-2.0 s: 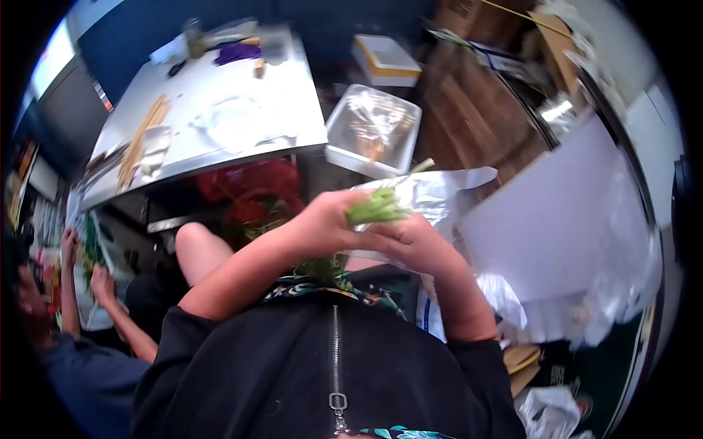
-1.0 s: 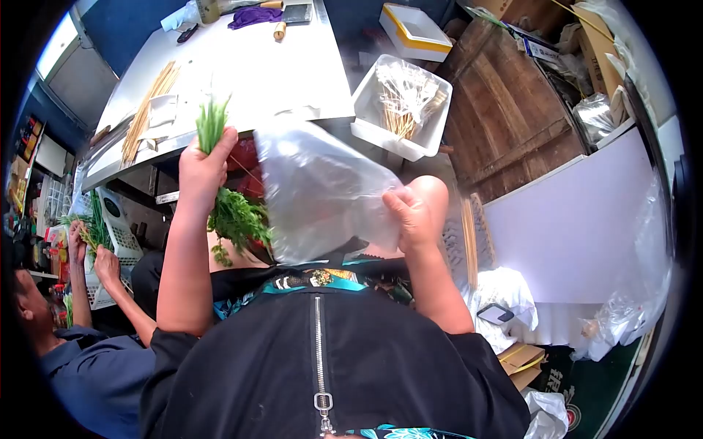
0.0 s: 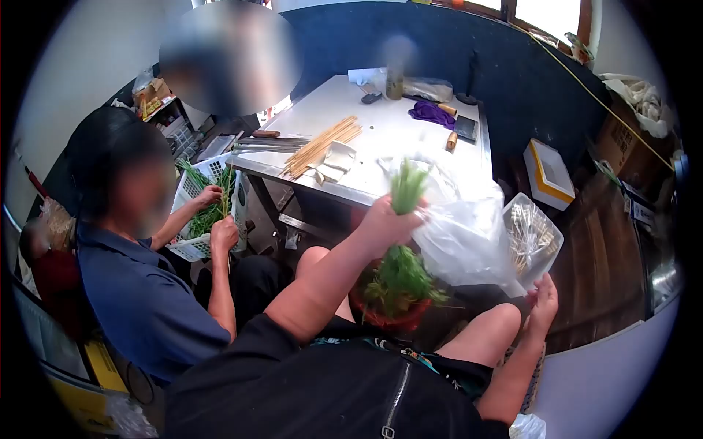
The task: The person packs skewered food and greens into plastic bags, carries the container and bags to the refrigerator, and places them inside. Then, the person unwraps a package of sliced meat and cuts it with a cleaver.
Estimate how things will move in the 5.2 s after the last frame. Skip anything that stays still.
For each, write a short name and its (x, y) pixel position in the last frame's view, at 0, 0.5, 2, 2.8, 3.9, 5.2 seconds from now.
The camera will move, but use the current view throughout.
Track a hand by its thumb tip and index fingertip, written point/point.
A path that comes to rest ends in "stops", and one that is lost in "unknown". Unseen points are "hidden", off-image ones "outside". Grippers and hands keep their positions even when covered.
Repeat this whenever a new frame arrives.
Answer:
bunch of leafy greens: (401, 247) (426, 266) (505, 276) (468, 301) (470, 292) (488, 276)
clear plastic bag: (467, 241) (465, 225) (421, 245) (483, 242) (495, 275) (443, 259)
left hand: (422, 214)/(421, 206) (406, 177)/(417, 192) (445, 198)/(444, 190) (462, 284)/(479, 268) (422, 263)/(429, 261) (465, 299)/(466, 293)
right hand: (545, 278)/(541, 273) (502, 241)/(495, 235) (490, 267)/(492, 265) (482, 270)/(466, 277) (523, 283)/(518, 271) (462, 248)/(464, 248)

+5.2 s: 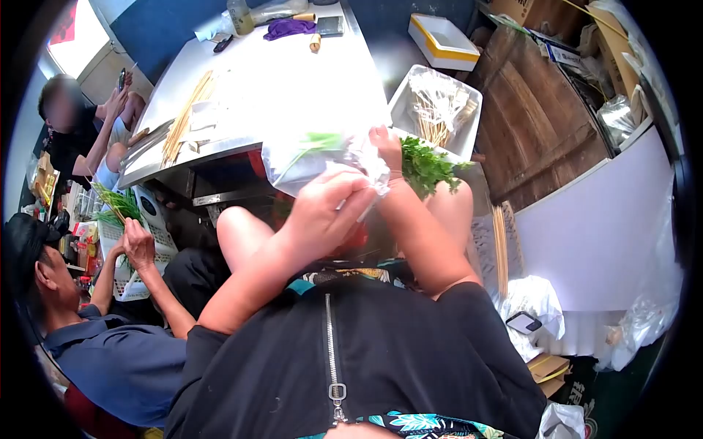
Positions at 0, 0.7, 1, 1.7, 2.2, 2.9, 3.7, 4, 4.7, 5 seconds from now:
bunch of leafy greens: (401, 157) (336, 223) (323, 221) (324, 152) (300, 226) hidden hidden (341, 241) (338, 247) (347, 251)
clear plastic bag: (319, 162) (294, 261) (323, 231) (308, 167) (314, 228) (340, 254) (316, 225) (330, 238) (334, 238) (340, 250)
left hand: (370, 196)/(367, 188) (329, 198)/(328, 189) (368, 151)/(365, 157) (267, 101)/(268, 96) (237, 203)/(244, 208) (332, 253)/(339, 251) (308, 216)/(314, 211) (303, 208)/(302, 195) (330, 222)/(331, 204) (333, 230)/(334, 222)
right hand: (357, 140)/(360, 139) (299, 264)/(288, 257) (278, 276)/(270, 275) (341, 219)/(328, 206) (403, 213)/(393, 208) (323, 227)/(306, 217) (323, 196)/(311, 180) (328, 205)/(311, 190) (341, 203)/(332, 194) (328, 215)/(338, 212)

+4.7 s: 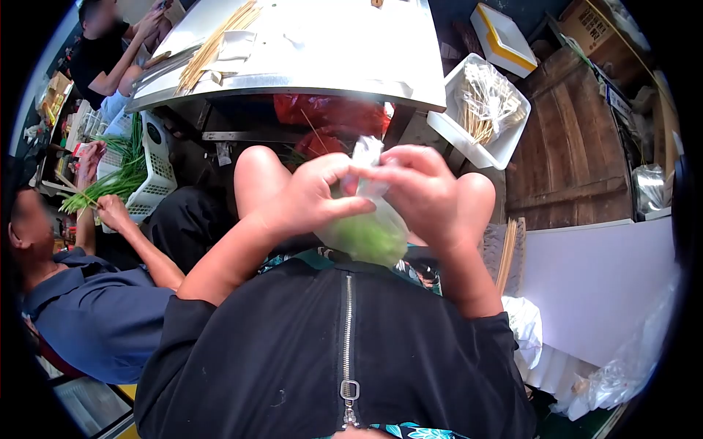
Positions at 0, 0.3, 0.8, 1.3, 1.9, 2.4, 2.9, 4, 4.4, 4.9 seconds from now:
bunch of leafy greens: (368, 234) (378, 241) (373, 235) (368, 229) (381, 178) (380, 178) (381, 181) (379, 170) (397, 169) (406, 222)
clear plastic bag: (366, 223) (370, 238) (364, 233) (358, 221) (381, 175) (379, 175) (380, 177) (382, 170) (401, 169) (401, 219)
folded tofu skin sheet: (236, 47) (236, 47) (236, 47) (236, 47) (237, 42) (242, 34) outside (341, 32) stops
tofu skin strip: (226, 69) (226, 69) (226, 69) (226, 69) (226, 69) (226, 69) (226, 69) (279, 17) (334, 71) (371, 206)
left hand: (366, 203)/(371, 182) (368, 213)/(372, 205) (358, 224)/(364, 222) (345, 185)/(343, 179) (242, 53)/(211, 56) (236, 36)/(231, 27) outside outside (317, 41)/(331, 39) (378, 164)/(398, 151)
right hand: (384, 185)/(378, 172) (366, 194)/(375, 192) (366, 198)/(369, 191) (366, 190)/(360, 182) (401, 147)/(395, 146) (396, 150)/(389, 151) (397, 154)/(389, 153) (411, 152)/(403, 149) (458, 157)/(450, 163) (402, 172)/(389, 154)

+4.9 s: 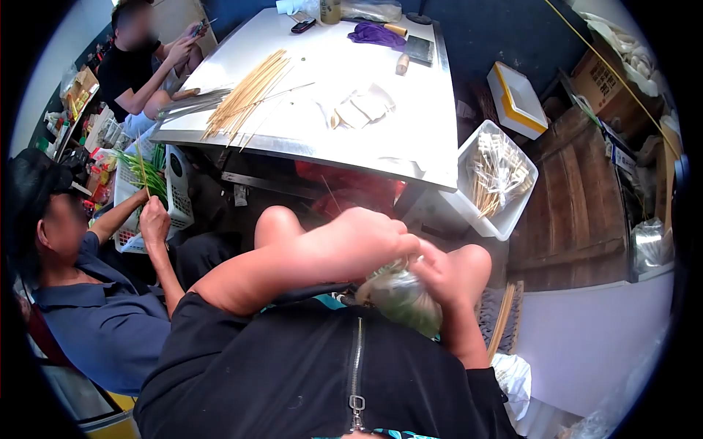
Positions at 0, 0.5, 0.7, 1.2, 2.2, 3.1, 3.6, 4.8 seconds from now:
bunch of leafy greens: (409, 302) (412, 305) (405, 301) (398, 187) (437, 300) (438, 286) (442, 268) (444, 267)
clear plastic bag: (404, 299) (409, 302) (401, 298) (397, 180) (438, 297) (439, 286) (443, 268) (439, 265)
tofu skin strip: (379, 280) (388, 252) (379, 241) (379, 107) hidden hidden hidden hidden
white plastic bag: (379, 132) (379, 132) (379, 132) (379, 132) (378, 110) (343, 33) (353, 24) hidden
left hand: (390, 256)/(408, 247) (369, 248)/(363, 238) (365, 227)/(364, 222) (248, 363)/(307, 372) (363, 84)/(368, 75) outside (357, 29)/(353, 17) (303, 253)/(308, 240)
right hand: (410, 260)/(400, 239) (406, 272)/(398, 270) (394, 265)/(386, 264) (392, 102)/(387, 116) (462, 258)/(446, 250) (469, 254)/(448, 248) (473, 246)/(451, 241) (412, 238)/(404, 235)

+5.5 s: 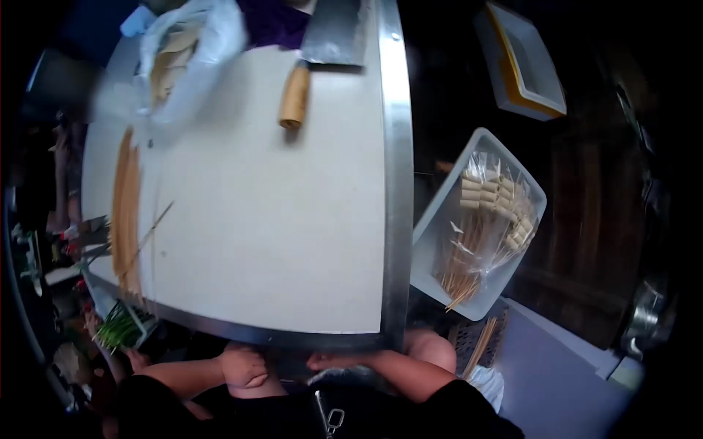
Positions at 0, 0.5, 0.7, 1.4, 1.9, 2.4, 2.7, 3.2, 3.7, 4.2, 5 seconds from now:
bunch of leafy greens: hidden hidden hidden (371, 437) (344, 431) outside outside outside hidden hidden hidden
clear plastic bag: (349, 376) (345, 413) outside (363, 438) (341, 432) outside outside outside hidden hidden hidden
white plastic tub of bagged skewers: (481, 223) (481, 223) (481, 223) (481, 223) (462, 197) (498, 225) (540, 252) hidden hidden hidden hidden
left hand: (265, 378)/(258, 373) outside/(325, 384) outside outside (330, 436)/(320, 430) outside outside outside unknown
right hand: (311, 368)/(310, 366) (334, 395)/(339, 397) outside (497, 295)/(497, 296) (487, 236)/(486, 228) (531, 275)/(527, 258) (584, 309)/(575, 284) unknown

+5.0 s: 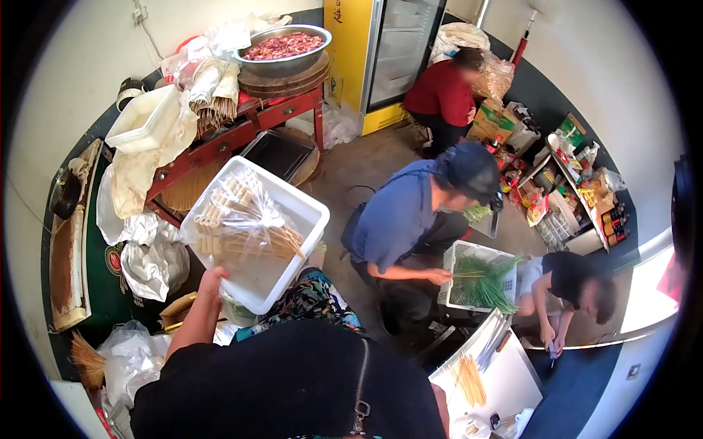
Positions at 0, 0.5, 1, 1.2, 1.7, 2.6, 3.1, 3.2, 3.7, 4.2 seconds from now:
clear plastic bag: hidden (215, 202) (192, 140) (198, 124) (266, 60) (347, 34) (346, 46) (344, 42) (346, 43) (338, 45)
white plastic tub of bagged skewers: (255, 233) (245, 149) (223, 95) (230, 79) (289, 33) (340, 21) (339, 31) (345, 30) (358, 35) (347, 32)
glass refrigerator door: (401, 55) (401, 55) (401, 55) (401, 55) (401, 55) (407, 3) outside outside outside outside
left hand: (226, 273)/(233, 268) (214, 174)/(217, 174) (195, 116)/(201, 117) (200, 100)/(204, 101) (262, 43)/(263, 45) (335, 26)/(336, 27) (332, 35)/(333, 36) (333, 32)/(334, 35) (336, 33)/(338, 37) (330, 33)/(333, 38)
right hand: (425, 386)/(421, 383) (360, 260)/(361, 259) (350, 197)/(352, 196) (351, 180)/(352, 180) (395, 97)/(392, 98) (366, 27)/(366, 25) (389, 32)/(386, 30) (395, 34)/(393, 32) (397, 33)/(398, 30) (392, 28)/(392, 33)

